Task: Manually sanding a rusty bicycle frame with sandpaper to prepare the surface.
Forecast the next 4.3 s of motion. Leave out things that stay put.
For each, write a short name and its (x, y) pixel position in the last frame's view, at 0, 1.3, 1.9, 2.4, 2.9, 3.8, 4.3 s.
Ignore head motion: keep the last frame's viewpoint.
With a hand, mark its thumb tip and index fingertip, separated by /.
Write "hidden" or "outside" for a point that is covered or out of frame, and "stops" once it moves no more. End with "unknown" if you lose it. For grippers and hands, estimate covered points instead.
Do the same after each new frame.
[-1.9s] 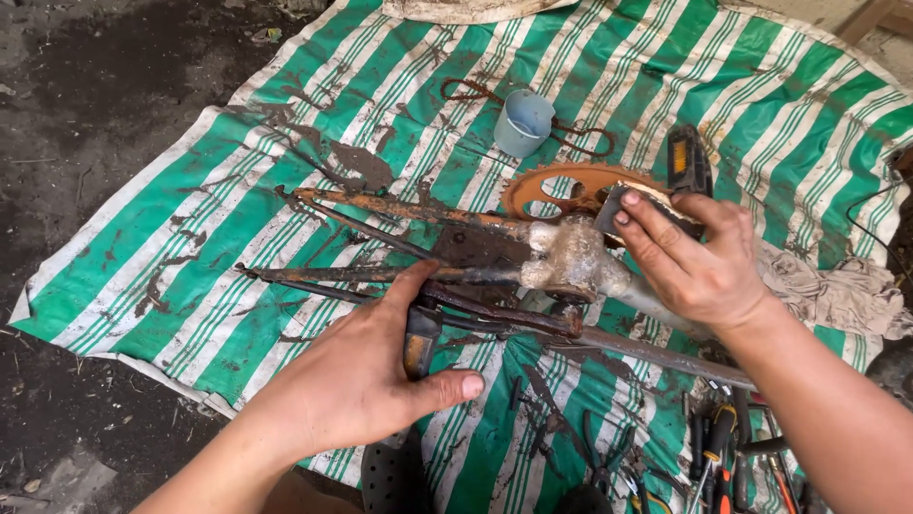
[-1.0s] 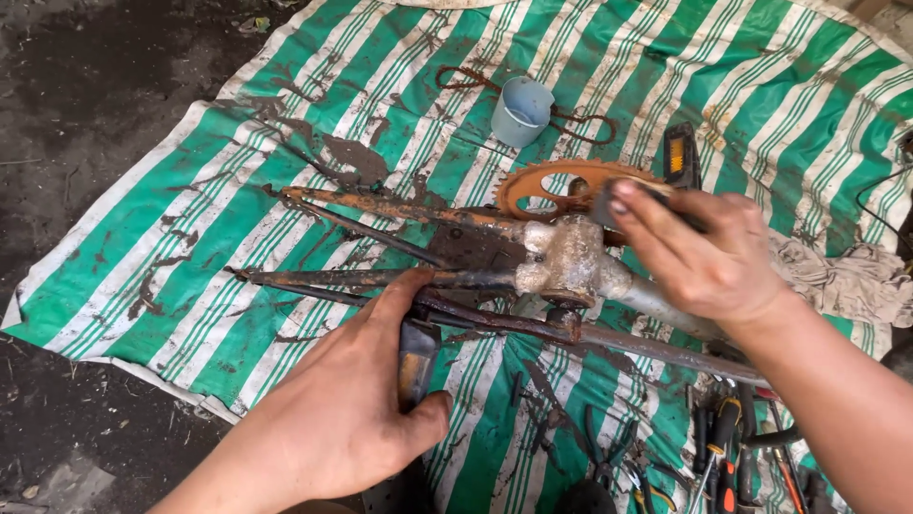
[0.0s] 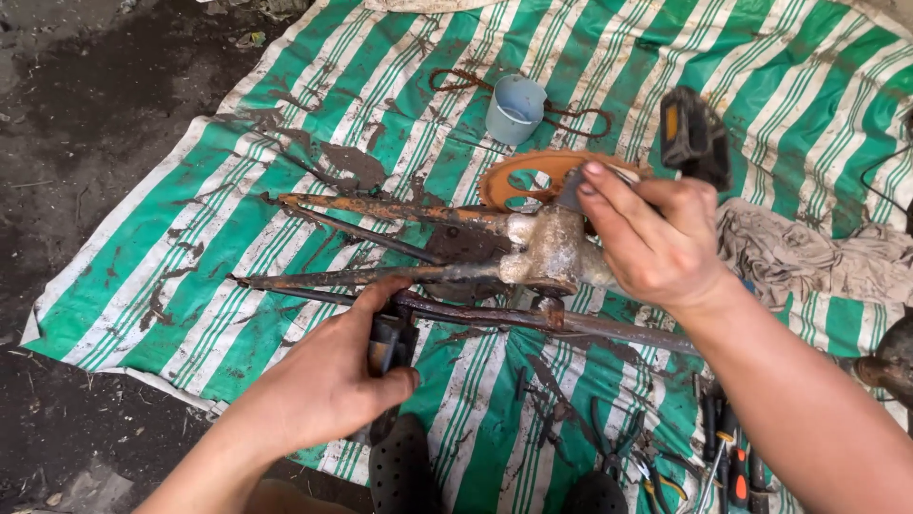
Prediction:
folded gray sandpaper: (579, 190) (545, 181) (598, 193) (593, 192) (552, 185) (531, 186) (577, 189)
left hand: (408, 382)/(411, 284) (422, 369)/(423, 307) (419, 370)/(422, 307) (422, 368)/(425, 307) (425, 373)/(428, 313) (408, 370)/(418, 308) (400, 356)/(405, 298)
right hand: (592, 203)/(584, 188) (546, 186)/(548, 179) (615, 205)/(606, 193) (601, 201)/(599, 191) (550, 188)/(554, 184) (539, 192)/(534, 183) (601, 199)/(586, 191)

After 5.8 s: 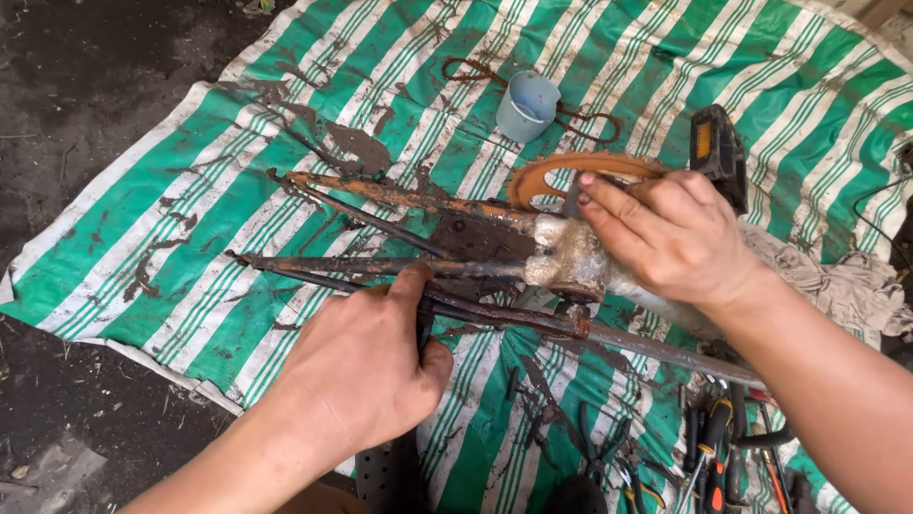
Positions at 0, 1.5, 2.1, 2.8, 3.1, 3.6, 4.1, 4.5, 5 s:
folded gray sandpaper: (582, 194) (567, 183) (595, 188) (600, 189) (635, 201) (583, 186) (561, 188) (566, 186) (599, 192)
left hand: (433, 342)/(411, 283) (541, 427)/(511, 328) (557, 423)/(527, 326) (549, 419)/(520, 324) (541, 418)/(514, 323) (545, 419)/(519, 325) (542, 419)/(516, 323) (541, 418)/(515, 322) (535, 416)/(510, 322)
right hand: (588, 210)/(585, 196) (576, 195)/(577, 193) (603, 201)/(601, 190) (606, 196)/(603, 192) (643, 207)/(643, 199) (584, 194)/(592, 184) (572, 199)/(571, 188) (575, 200)/(577, 186) (635, 190)/(609, 189)

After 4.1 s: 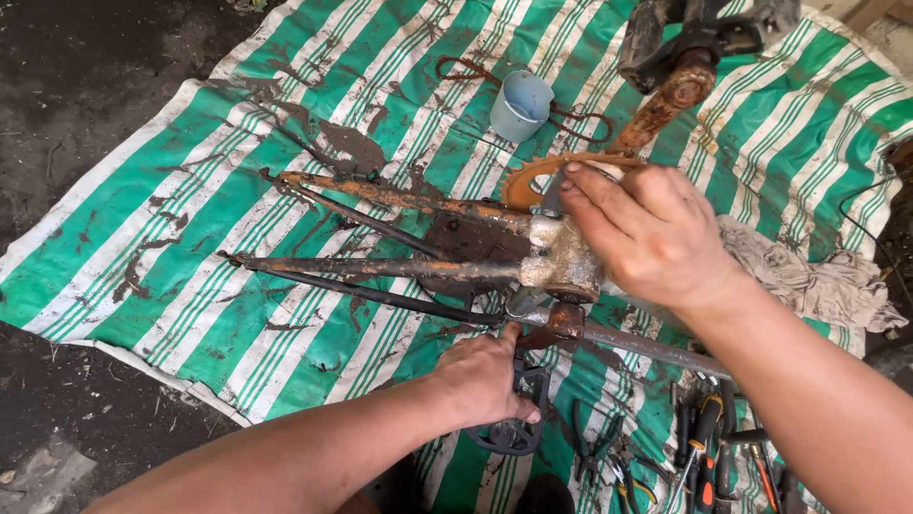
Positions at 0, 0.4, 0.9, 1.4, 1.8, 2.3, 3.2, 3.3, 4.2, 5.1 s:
folded gray sandpaper: (561, 190) (564, 188) (598, 193) (617, 196) (622, 197) (578, 191) (721, 242) (719, 222) (664, 251) (586, 197)
rusty crankset with orange chainring and black pedals: (582, 191) (582, 189) (586, 191) (587, 191) (590, 193) (587, 190) (590, 194) (591, 196) (606, 196) (595, 202)
left hand: (541, 419)/(514, 323) (540, 417)/(513, 321) (534, 415)/(508, 322) (532, 416)/(505, 321) (529, 411)/(502, 319) (531, 413)/(505, 321) (610, 443)/(566, 371) (645, 450)/(587, 386) (728, 462)/(646, 393) (665, 450)/(605, 384)
right hand: (571, 200)/(570, 189) (574, 201)/(576, 187) (634, 191)/(608, 191) (633, 205)/(629, 196) (650, 209)/(635, 199) (586, 205)/(582, 190) (731, 250)/(727, 246) (739, 234)/(727, 228) (671, 270)/(661, 257) (596, 200)/(596, 198)

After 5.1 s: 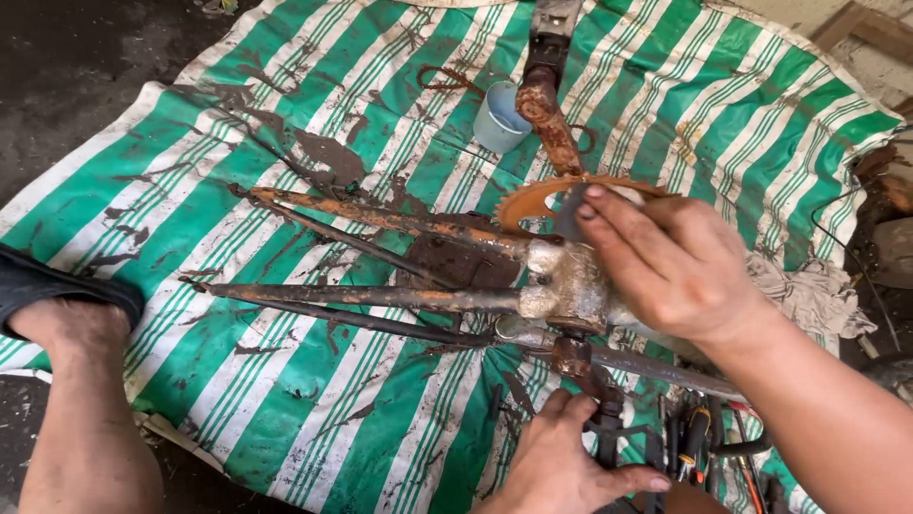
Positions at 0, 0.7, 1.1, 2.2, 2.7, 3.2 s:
folded gray sandpaper: (576, 213) (602, 214) (615, 212) (617, 224) (616, 222) (760, 258)
left hand: (663, 480)/(595, 405) (663, 476)/(583, 395) (657, 472)/(577, 391) (647, 467)/(565, 387) (637, 463)/(558, 386) (692, 486)/(598, 394)
right hand: (587, 217)/(588, 214) (624, 230)/(612, 219) (631, 228)/(620, 217) (634, 245)/(629, 227) (632, 233)/(626, 217) (764, 265)/(766, 242)

